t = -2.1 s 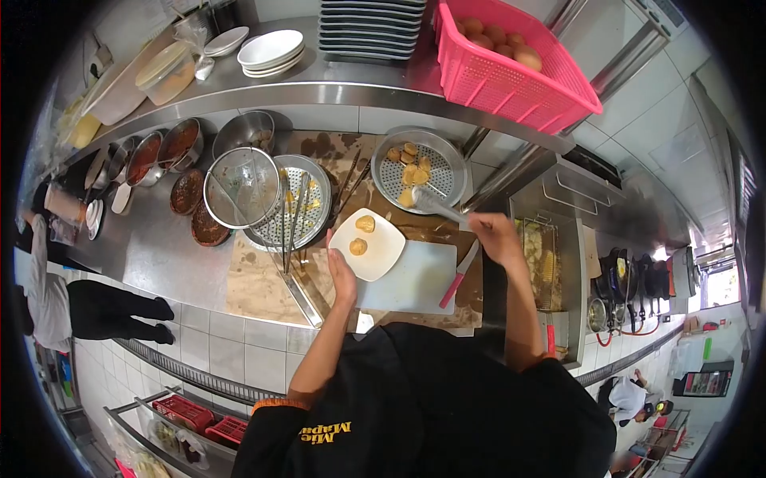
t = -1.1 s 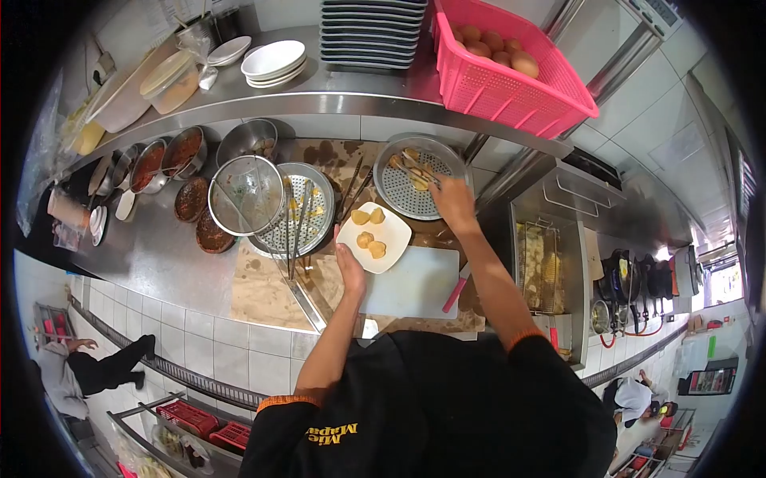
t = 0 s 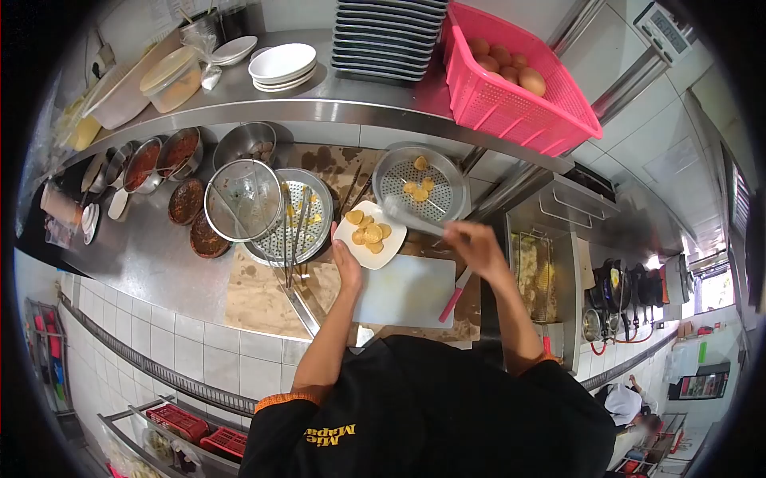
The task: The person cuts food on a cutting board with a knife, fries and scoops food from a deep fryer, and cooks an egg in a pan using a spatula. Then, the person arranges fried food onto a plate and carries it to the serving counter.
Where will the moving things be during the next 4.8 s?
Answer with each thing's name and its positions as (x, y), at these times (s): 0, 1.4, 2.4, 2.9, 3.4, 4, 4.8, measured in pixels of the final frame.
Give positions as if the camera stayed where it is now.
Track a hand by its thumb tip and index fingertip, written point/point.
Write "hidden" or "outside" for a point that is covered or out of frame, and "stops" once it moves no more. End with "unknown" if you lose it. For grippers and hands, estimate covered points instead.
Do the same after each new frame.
metal serving tongs: (418, 221) (422, 217) (430, 188) (412, 183) (413, 224) (441, 196) (453, 202)
round golden fried piece: hidden hidden (417, 194) (417, 194) (417, 194) (417, 194) (436, 190)
right hand: (449, 232)/(449, 227) (448, 232)/(451, 224) (445, 195)/(447, 191) (428, 191)/(433, 193) (445, 237)/(444, 237) (460, 201)/(461, 205) (468, 226)/(470, 220)

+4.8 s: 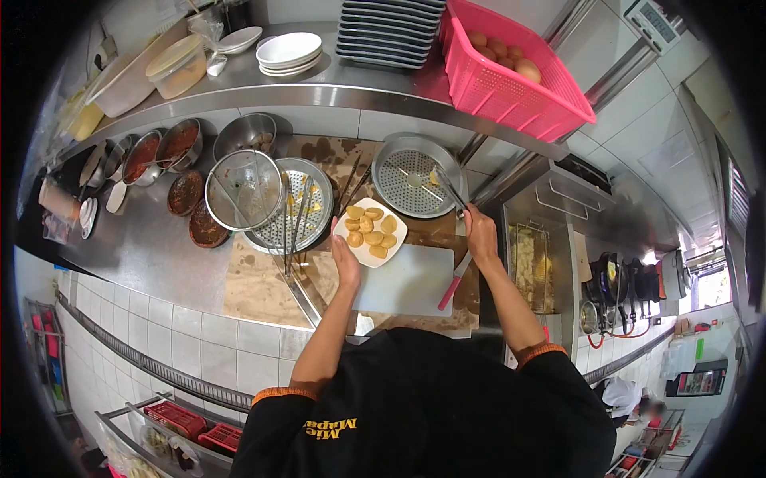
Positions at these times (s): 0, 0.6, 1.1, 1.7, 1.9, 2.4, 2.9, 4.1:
white square plate: (370, 232) (371, 231) (370, 228) (364, 230) (343, 247) (257, 386) (223, 473) outside
metal serving tongs: (451, 191) (450, 189) (457, 189) (445, 207) (423, 187) (423, 187) hidden hidden
left hand: (337, 234)/(337, 218) (336, 232)/(337, 216) (335, 230)/(335, 213) (326, 237)/(329, 218) (301, 265)/(299, 243) (243, 425)/(231, 401) outside (553, 476)/(552, 473)
right hand: (467, 213)/(468, 207) (465, 209)/(467, 202) (473, 208)/(475, 202) (459, 229)/(461, 215) (432, 248)/(447, 227) (345, 240)/(341, 227) (241, 308)/(237, 294) outside

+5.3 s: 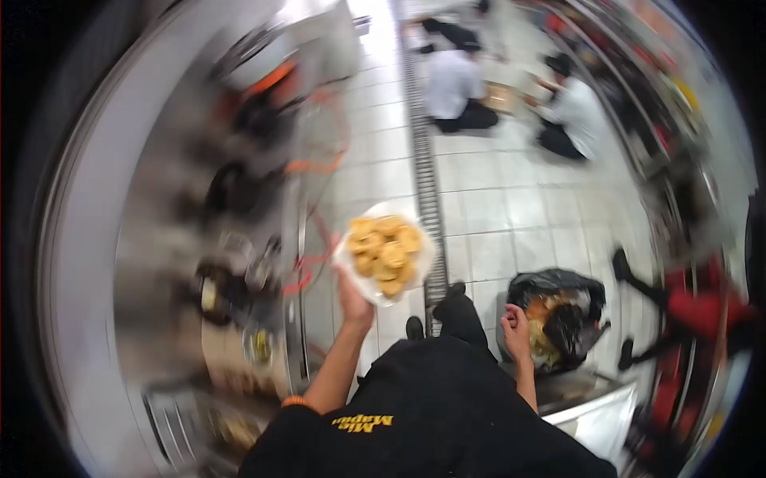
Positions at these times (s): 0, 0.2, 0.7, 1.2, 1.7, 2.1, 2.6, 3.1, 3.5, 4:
white square plate: (384, 253) (447, 173) (630, 125) (726, 223) hidden hidden hidden hidden hidden hidden
left hand: (336, 260)/(345, 236) (416, 162)/(426, 151) (608, 102)/(612, 108) (710, 198)/(710, 206) (742, 285)/(740, 288) unknown
right hand: (504, 319)/(507, 306) (536, 283)/(540, 275) (638, 207)/(641, 204) (719, 251)/(715, 249) (720, 346)/(717, 344) (649, 378)/(641, 376) (680, 448)/(674, 450) unknown

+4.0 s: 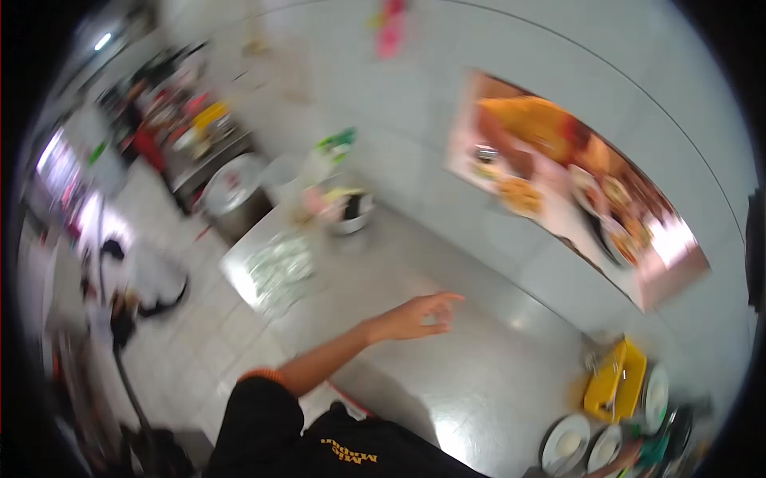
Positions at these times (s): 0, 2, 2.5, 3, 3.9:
left hand: (449, 326)/(457, 293) (125, 405)/(129, 408) (115, 404)/(119, 406) (107, 381)/(109, 383) (113, 394)/(114, 395)
right hand: (650, 393)/(652, 398) (147, 327)/(148, 319) (144, 330)/(148, 323) (118, 319)/(123, 315) (122, 339)/(127, 334)

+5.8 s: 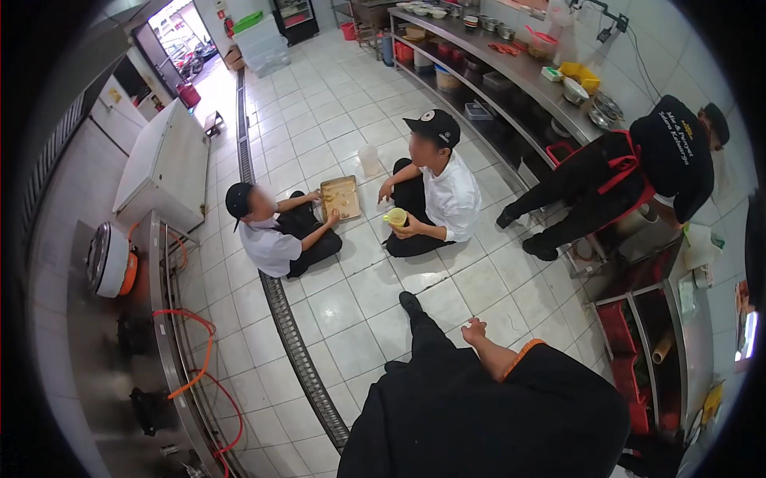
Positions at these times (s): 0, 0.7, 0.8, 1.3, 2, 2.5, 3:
left hand: (326, 462)/(323, 468) (314, 464)/(308, 470) (314, 460)/(308, 467) (355, 401)/(350, 399) (367, 400)/(358, 398) (360, 400)/(351, 400) (369, 398)/(361, 395)

